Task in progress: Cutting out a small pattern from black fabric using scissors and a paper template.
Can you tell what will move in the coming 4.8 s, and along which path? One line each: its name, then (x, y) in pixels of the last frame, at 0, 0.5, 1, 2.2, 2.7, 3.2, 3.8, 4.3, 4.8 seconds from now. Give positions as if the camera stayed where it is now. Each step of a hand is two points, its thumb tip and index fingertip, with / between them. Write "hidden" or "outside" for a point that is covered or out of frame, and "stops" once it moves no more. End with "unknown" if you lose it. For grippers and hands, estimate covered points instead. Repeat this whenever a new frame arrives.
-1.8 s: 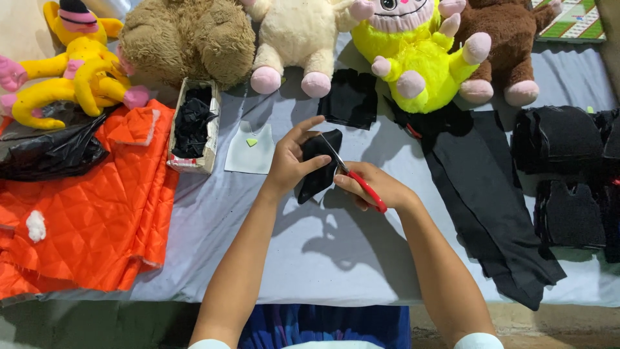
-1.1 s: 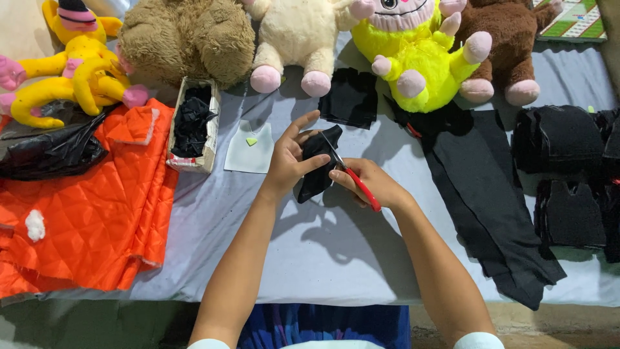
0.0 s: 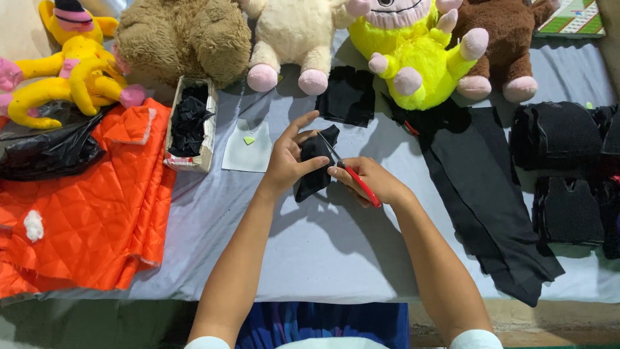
red-handled scissors: (346, 169) (355, 156) (385, 143) (370, 147) (373, 147) (359, 161) (337, 176) (338, 173) (341, 169)
small black fabric piece: (315, 163) (316, 169) (346, 171) (325, 151) (321, 155) (300, 132) (294, 128) (299, 134) (298, 126)
left hand: (326, 161)/(314, 111) (329, 157)/(321, 113) (337, 170)/(332, 127) (318, 140)/(317, 121) (311, 144)/(314, 123) (293, 130)/(291, 108) (298, 134)/(284, 106) (305, 132)/(295, 110) (305, 137)/(282, 99)
right hand: (330, 172)/(345, 190) (335, 164)/(335, 153) (359, 148)/(360, 142) (346, 156)/(343, 147) (347, 164)/(346, 143) (356, 162)/(337, 174) (327, 177)/(326, 198) (323, 178)/(323, 188) (325, 170)/(326, 187)

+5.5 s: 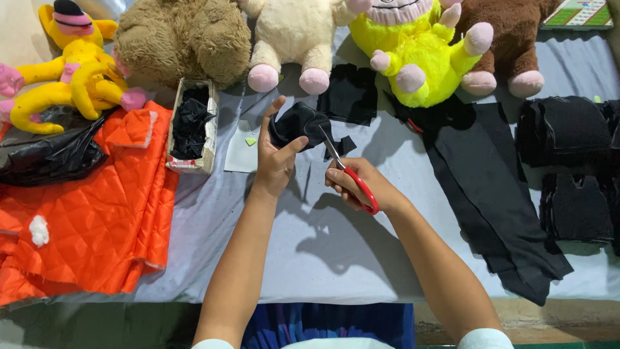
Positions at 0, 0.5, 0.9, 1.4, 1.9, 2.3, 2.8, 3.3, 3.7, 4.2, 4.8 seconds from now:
red-handled scissors: (344, 170) (344, 170) (344, 172) (368, 149) (382, 143) (381, 129) (377, 142) (379, 138) (350, 172) stops
small black fabric piece: (298, 126) (298, 126) (298, 126) (303, 136) (344, 143) (346, 112) (341, 146) (333, 137) (308, 122) (314, 123) (316, 127)
left hand: (307, 137)/(283, 98) (309, 138)/(284, 98) (307, 138)/(281, 97) (308, 150)/(294, 101) (326, 145)/(307, 109) (308, 128)/(309, 110) (326, 127)/(326, 104) (312, 125)/(315, 107) (314, 129)/(299, 97) (323, 140)/(310, 102) (328, 144)/(315, 100)
right hand: (326, 170)/(331, 188) (327, 170)/(337, 191) (326, 174)/(340, 193) (346, 146)/(339, 147) (358, 145)/(355, 141) (369, 125)/(362, 121) (353, 144)/(352, 144) (354, 140)/(359, 136) (339, 179)/(343, 191) (335, 174)/(339, 189) (330, 176)/(343, 186)

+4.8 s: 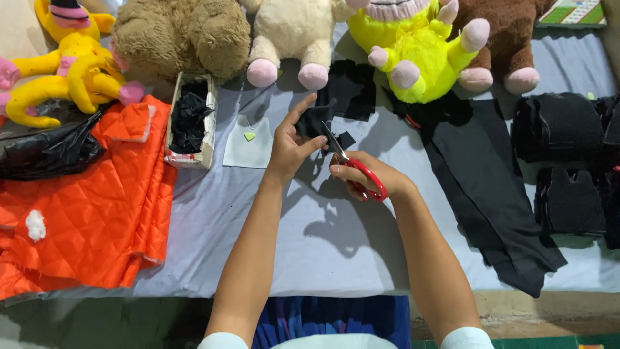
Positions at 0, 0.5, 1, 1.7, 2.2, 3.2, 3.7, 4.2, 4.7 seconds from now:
red-handled scissors: (349, 162) (348, 161) (346, 160) (344, 160) (341, 160) (374, 134) (368, 136) (374, 132) (374, 130)
small black fabric piece: (315, 120) (314, 119) (312, 117) (308, 114) (308, 114) (352, 139) (337, 146) (325, 143) (334, 147)
left hand: (327, 137)/(314, 93) (326, 137)/(311, 91) (325, 137)/(307, 91) (326, 135)/(300, 86) (322, 134)/(296, 86) (336, 137)/(317, 101) (343, 151)/(334, 147) (312, 133)/(315, 112) (332, 140)/(331, 104)
right hand: (328, 169)/(341, 180) (329, 167)/(338, 178) (329, 168)/(338, 178) (326, 167)/(340, 180) (321, 162)/(328, 177) (350, 140)/(352, 135) (349, 150)/(346, 137) (350, 136)/(350, 131) (346, 138)/(352, 133)

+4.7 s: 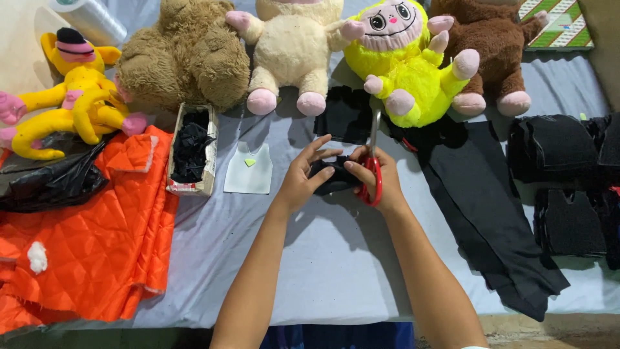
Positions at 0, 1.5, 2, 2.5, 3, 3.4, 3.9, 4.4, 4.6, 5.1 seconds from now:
red-handled scissors: (373, 158) (361, 186) (363, 192) (364, 194) (362, 191) (358, 188) (350, 187) (371, 162) (380, 155) (389, 153)
small black fabric piece: (334, 175) (324, 174) (327, 178) (327, 179) (325, 172) (320, 167) (319, 167) (320, 166) (345, 173) (339, 179)
left hand: (332, 169)/(330, 134) (331, 179)/(339, 155) (336, 189)/(346, 163) (338, 189)/(344, 160) (338, 182)/(335, 149) (336, 175)/(326, 138) (332, 173)/(320, 135) (336, 171)/(321, 135) (358, 184)/(355, 146) (338, 162)/(341, 148)
right hand: (346, 166)/(351, 160) (360, 199)/(356, 183) (360, 206)/(353, 185) (350, 208)/(348, 197) (345, 203)/(344, 194) (341, 196)/(341, 191) (331, 193)/(336, 198) (351, 157)/(347, 164) (356, 158)/(359, 155) (368, 148)/(367, 150)

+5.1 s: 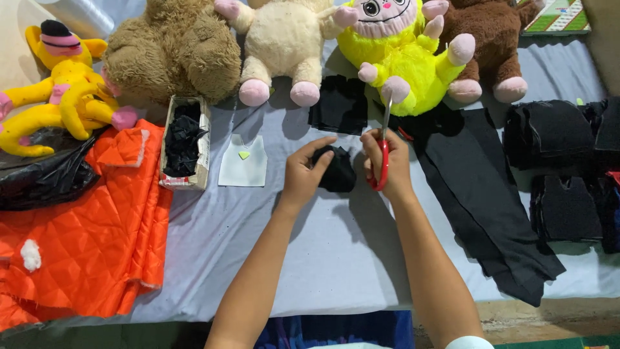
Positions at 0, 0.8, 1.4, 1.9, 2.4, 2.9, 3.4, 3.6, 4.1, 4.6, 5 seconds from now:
red-handled scissors: (384, 142) (347, 177) (345, 176) (347, 176) (367, 153) (376, 147) (356, 158) (352, 157) (364, 150) (346, 170) (342, 179)
small black fabric piece: (334, 169) (322, 159) (320, 158) (321, 159) (321, 163) (328, 178) (318, 176) (320, 181) (326, 172) (310, 158) (311, 162)
left hand: (332, 152)/(335, 137) (329, 160)/(324, 132) (328, 161)/(320, 126) (326, 164)/(319, 126) (329, 169)/(323, 128) (330, 163)/(334, 142) (321, 154)/(321, 132) (325, 164)/(324, 141) (331, 162)/(335, 148) (304, 142)/(304, 123) (310, 147)/(310, 124)
right hand: (363, 136)/(362, 139) (328, 182)/(341, 186) (325, 180)/(340, 191) (330, 182)/(344, 194) (344, 154)/(345, 150) (347, 153)/(355, 150) (334, 165)/(334, 154) (331, 160)/(328, 155) (339, 159)/(344, 151) (339, 174)/(332, 188) (326, 184)/(331, 195)

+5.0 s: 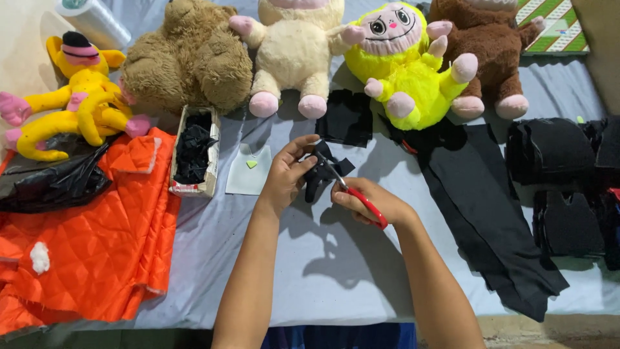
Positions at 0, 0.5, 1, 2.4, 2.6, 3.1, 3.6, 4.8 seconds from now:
red-handled scissors: (348, 190) (347, 189) (347, 188) (357, 170) (374, 161) (363, 166) (367, 165) (373, 163)
small black fabric piece: (318, 173) (319, 174) (319, 175) (330, 196) (330, 186) (330, 186) (332, 162) (345, 169)
left hand: (317, 158)/(317, 136) (319, 163)/(320, 140) (320, 164)/(320, 141) (337, 177)/(337, 141) (331, 175)/(332, 147) (337, 170)/(341, 150) (319, 153)/(318, 131) (339, 165)/(333, 138)
right hand: (333, 194)/(337, 206) (332, 192)/(340, 207) (329, 192)/(338, 207) (342, 178)/(340, 173) (356, 169)/(355, 162) (344, 168)/(341, 161) (348, 163)/(348, 159) (351, 156)/(355, 152)

